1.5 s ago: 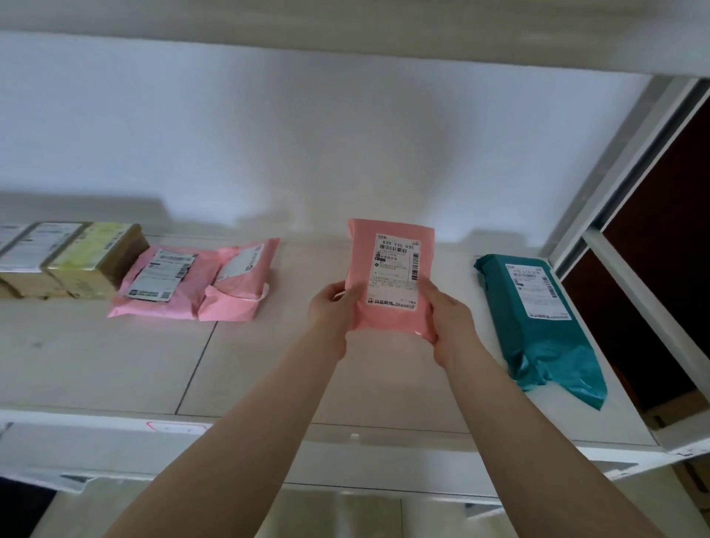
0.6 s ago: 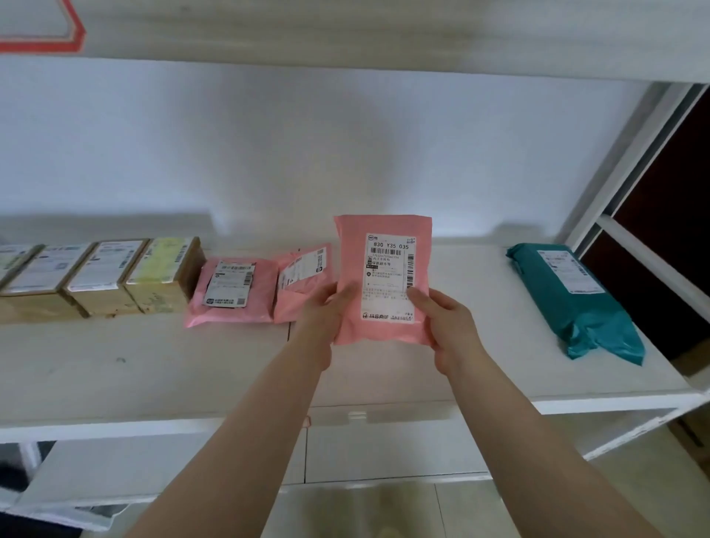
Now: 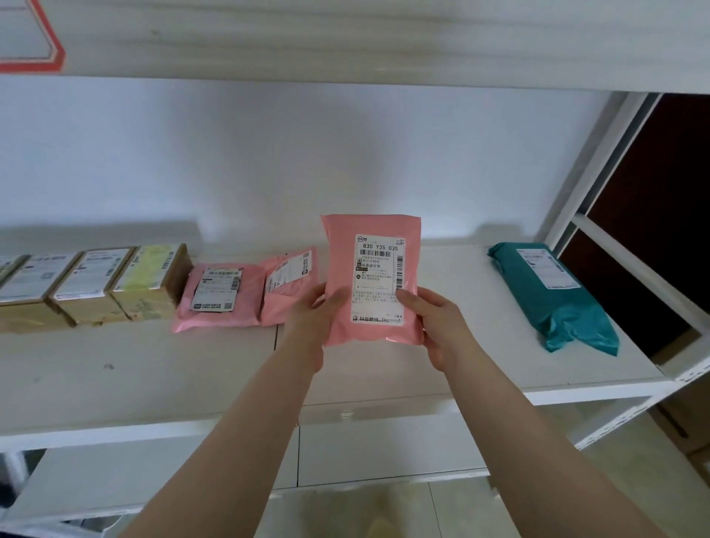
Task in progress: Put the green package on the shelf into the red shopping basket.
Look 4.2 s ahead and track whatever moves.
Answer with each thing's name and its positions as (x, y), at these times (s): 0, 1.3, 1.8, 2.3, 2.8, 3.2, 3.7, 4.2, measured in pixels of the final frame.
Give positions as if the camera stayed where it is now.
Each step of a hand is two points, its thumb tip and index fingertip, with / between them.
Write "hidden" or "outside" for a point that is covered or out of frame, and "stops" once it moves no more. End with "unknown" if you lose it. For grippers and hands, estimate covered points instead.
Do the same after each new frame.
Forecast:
flat pink mailer package: (374, 278) (365, 281) (368, 273) (380, 267) (379, 272) (362, 285) (356, 284) (356, 283)
left hand: (348, 290)/(340, 282) (340, 296)/(338, 288) (343, 287)/(339, 278) (355, 282)/(349, 278) (362, 294)/(360, 308) (350, 293)/(347, 318) (346, 290)/(340, 312) (341, 295)/(346, 315)
right hand: (396, 295)/(396, 287) (387, 296)/(383, 285) (390, 289)/(385, 278) (401, 283)/(396, 273) (399, 271)/(398, 274) (376, 285)/(375, 286) (373, 290)/(375, 292) (374, 286)/(379, 293)

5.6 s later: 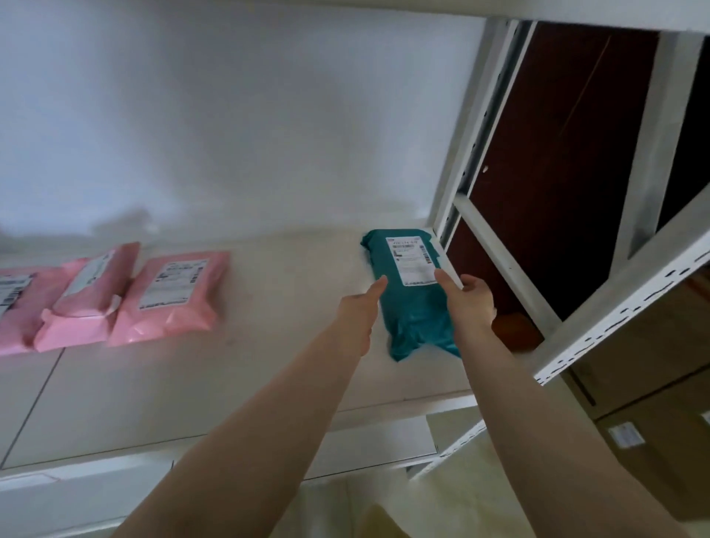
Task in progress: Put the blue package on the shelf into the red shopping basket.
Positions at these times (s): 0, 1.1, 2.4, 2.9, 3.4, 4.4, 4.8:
teal mailer package: (415, 288) (344, 279) (124, 297) (136, 288) (130, 290) outside outside
left hand: (388, 274)/(382, 307) (327, 286)/(320, 283) (47, 353)/(64, 303) (63, 347)/(80, 300) (54, 302)/(71, 283) outside/(421, 506) outside
right hand: (439, 266)/(462, 276) (359, 281)/(379, 274) (102, 344)/(152, 304) (118, 335)/(166, 295) (125, 318)/(175, 278) outside outside

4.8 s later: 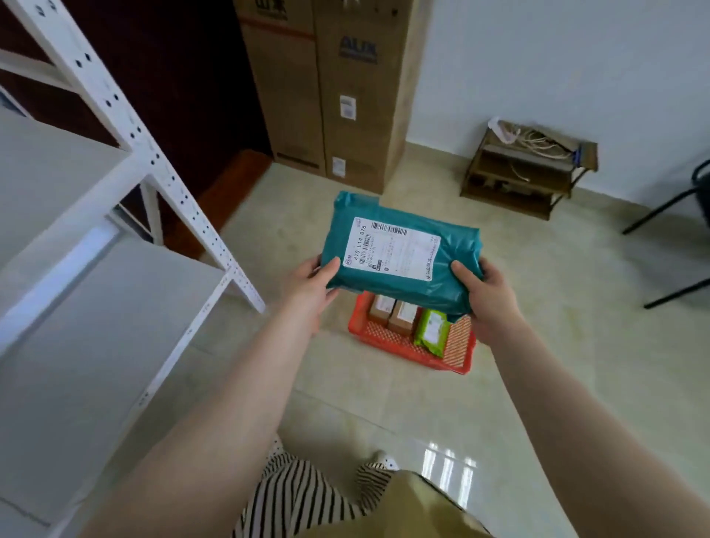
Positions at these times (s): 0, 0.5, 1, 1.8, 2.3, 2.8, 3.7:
teal mailer package: (404, 255) (475, 260) (470, 282) (446, 327) (440, 332) stops
left hand: (339, 262)/(334, 257) (440, 239)/(428, 252) (466, 295)/(454, 291) (440, 333)/(429, 331) (431, 339)/(423, 335) (433, 332)/(422, 333) (434, 331)/(421, 331)
right hand: (451, 265)/(454, 257) (512, 282)/(513, 280) (470, 311)/(474, 315) (449, 344)/(447, 351) (439, 351)/(437, 356) (442, 345)/(440, 358) (442, 345)/(440, 358)

